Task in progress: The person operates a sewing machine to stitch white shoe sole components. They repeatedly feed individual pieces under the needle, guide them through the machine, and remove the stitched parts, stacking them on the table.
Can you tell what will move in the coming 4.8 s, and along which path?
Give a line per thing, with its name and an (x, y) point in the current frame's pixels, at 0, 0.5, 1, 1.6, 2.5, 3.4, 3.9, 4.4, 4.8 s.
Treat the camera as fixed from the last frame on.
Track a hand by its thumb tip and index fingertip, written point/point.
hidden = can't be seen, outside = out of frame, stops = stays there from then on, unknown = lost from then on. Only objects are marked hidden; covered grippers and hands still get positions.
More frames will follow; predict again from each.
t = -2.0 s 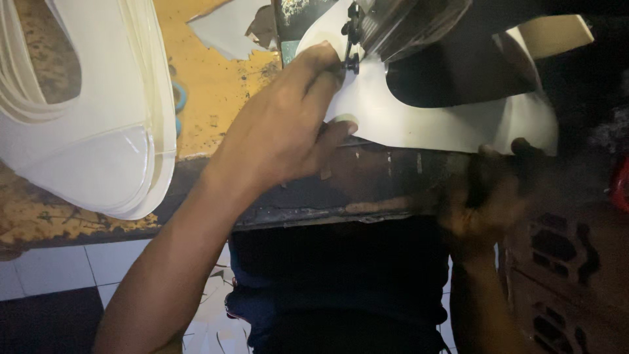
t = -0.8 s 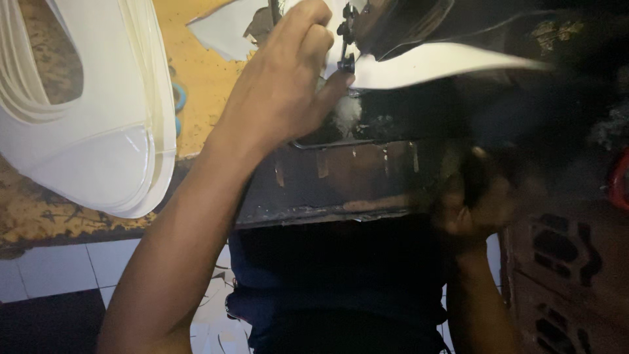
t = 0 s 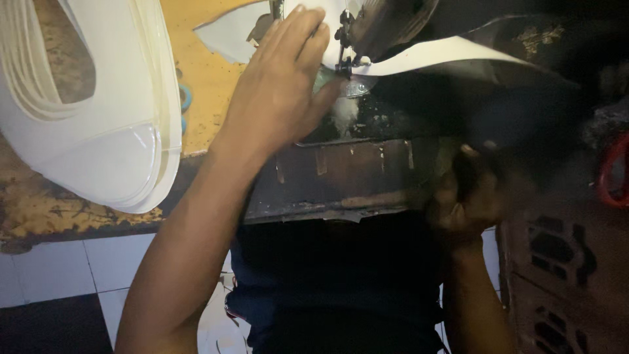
white U-shaped shoe piece: (334, 41) outside stops
white U-shaped shoe piece: (90, 140) (112, 97) outside (345, 167) (359, 142) (361, 128) (368, 114) (365, 111) (366, 106)
left hand: (341, 85)/(325, 28) (162, 132)/(82, 84) (19, 122)/outside (337, 246)/(372, 229) (339, 136)/(354, 99) (347, 104)/(354, 74) (356, 115)/(359, 76) (345, 166)/(352, 114) (347, 154)/(351, 103)
right hand: (449, 182)/(469, 151) (444, 161)/(462, 138) (440, 149)/(451, 126) (469, 148)/(477, 125) (380, 155)/(391, 103) (378, 114)/(374, 73) (388, 172)/(407, 141) (393, 166)/(412, 142) (396, 152)/(415, 130)

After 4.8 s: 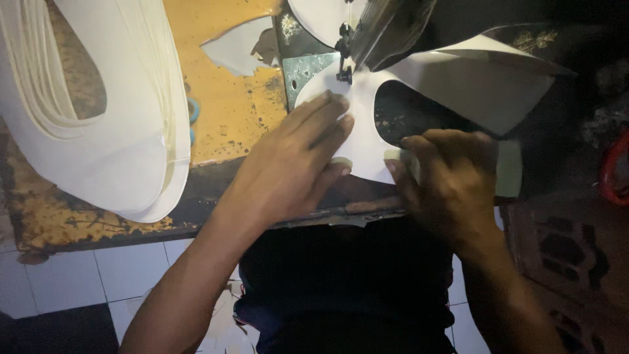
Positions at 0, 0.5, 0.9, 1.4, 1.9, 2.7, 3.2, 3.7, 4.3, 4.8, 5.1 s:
white U-shaped shoe piece: (360, 123) (359, 119) (358, 111) (356, 98) (356, 87) (334, 50) (329, 33) (320, 8) stops
white U-shaped shoe piece: (96, 152) (96, 152) (96, 152) (96, 152) (96, 152) (96, 152) (96, 152) (119, 96) outside (346, 207) (353, 194)
left hand: (344, 168)/(346, 120) (346, 156)/(345, 107) (347, 144)/(343, 93) (347, 125)/(329, 87) (348, 105)/(321, 76) (344, 89)/(324, 56) (342, 89)/(325, 41) (188, 123)/(106, 76) (169, 226)/(98, 208) (350, 210)/(346, 178) (351, 172)/(343, 136)
right hand: (392, 164)/(409, 143) (401, 156)/(417, 136) (404, 157)/(421, 138) (409, 155)/(421, 141) (410, 155)/(419, 144) (419, 150)/(431, 134) (428, 142)/(439, 124) (431, 126)/(438, 120) (440, 132)/(445, 122) (477, 152)/(501, 133) (567, 143)/(626, 107)

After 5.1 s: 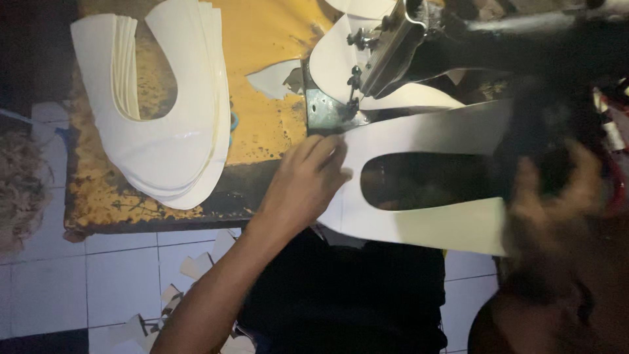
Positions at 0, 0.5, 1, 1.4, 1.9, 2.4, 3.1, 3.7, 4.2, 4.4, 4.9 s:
white U-shaped shoe piece: (349, 187) (359, 163) (362, 156) (362, 154) (359, 148) (359, 141) (359, 130) (358, 122) (348, 110) (342, 94) (340, 79)
left hand: (349, 181)/(344, 152) (359, 155)/(354, 127) (360, 151)/(352, 125) (359, 152)/(349, 121) (347, 185)/(347, 155) (344, 177)/(346, 146) (345, 158)/(344, 127) (345, 141)/(332, 118) (345, 128)/(328, 108) (346, 123)/(328, 105) (344, 120)/(333, 94)
right hand: (514, 163)/(553, 138) (401, 255)/(407, 206) (376, 165)/(380, 131) (376, 163)/(379, 129) (374, 172)/(375, 141) (374, 193)/(369, 174) (372, 194)/(370, 171) (375, 190)/(375, 166) stops

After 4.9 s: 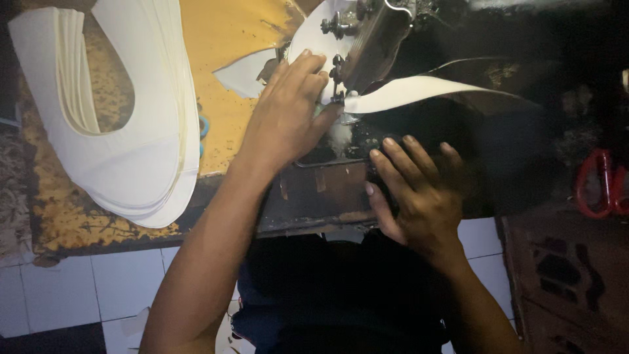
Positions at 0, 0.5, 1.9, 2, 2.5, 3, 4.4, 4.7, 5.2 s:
white U-shaped shoe piece: (329, 67) (327, 53) (326, 47) stops
white U-shaped shoe piece: (116, 159) (116, 159) (347, 203) (348, 196) (361, 161) (362, 153) (357, 137) (360, 130) (355, 120)
left hand: (337, 111)/(323, 81) (338, 113)/(325, 74) (347, 269)/(362, 219) (347, 245)/(351, 194) (355, 187)/(353, 137) (357, 173)/(348, 124) (345, 168)/(343, 130) (346, 160)/(344, 123) (348, 146)/(332, 111)
right hand: (372, 187)/(376, 158) (374, 186)/(377, 158) (441, 178)/(450, 155) (488, 176)/(497, 155) (396, 183)/(397, 147) (384, 185)/(384, 156) (395, 185)/(397, 178) stops

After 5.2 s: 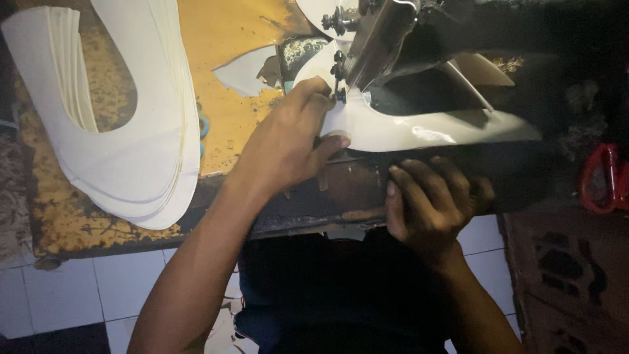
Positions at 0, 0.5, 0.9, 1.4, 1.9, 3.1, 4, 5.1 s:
white U-shaped shoe piece: (352, 116) (350, 102) (339, 77) (336, 66) (332, 52) (326, 41) stops
white U-shaped shoe piece: (120, 157) (120, 157) (120, 157) (120, 157) (120, 157) (262, 232) (360, 179) (357, 163)
left hand: (344, 142)/(329, 106) (347, 126)/(324, 96) (348, 112)/(322, 91) (342, 109)/(327, 78) (341, 114)/(328, 73) (243, 274)/(226, 253) (348, 215)/(352, 168) (349, 182)/(346, 126)
right hand: (394, 183)/(398, 173) (396, 183)/(399, 174) (396, 182)/(399, 174) (399, 184)/(399, 173) (399, 183)/(399, 172) (401, 190)/(406, 179) (395, 199)/(402, 157) (379, 166)/(378, 132)

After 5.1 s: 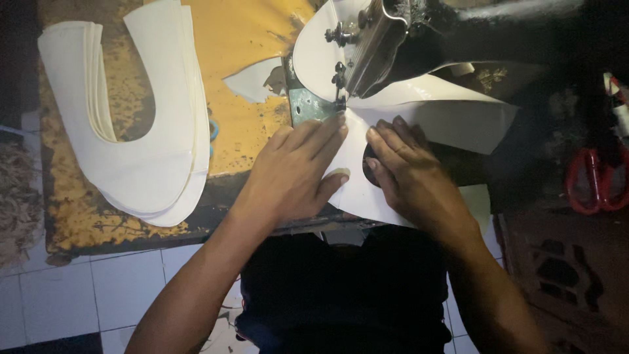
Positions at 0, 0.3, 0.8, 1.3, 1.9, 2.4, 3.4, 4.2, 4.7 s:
white U-shaped shoe piece: (318, 55) (318, 55) (318, 55) (318, 55) (318, 55) (318, 55) (318, 55) (335, 24) (343, 8)
white U-shaped shoe piece: (352, 162) (354, 159) (352, 153) (353, 147) (352, 138) (351, 129) (338, 102) (326, 79) (327, 75)
left hand: (344, 179)/(340, 127) (346, 173)/(342, 122) (342, 183)/(344, 147) (341, 184)/(341, 143) (343, 166)/(340, 125) (343, 154)/(328, 119) (342, 124)/(319, 99) (338, 125)/(323, 77) (332, 42)/(307, 16)
right hand: (372, 164)/(371, 133) (373, 154)/(370, 124) (390, 192)/(396, 175) (412, 183)/(421, 173) (410, 185)/(417, 174) (409, 186)/(418, 169) (408, 186)/(424, 157) (407, 186)/(426, 156) (416, 191)/(430, 162)

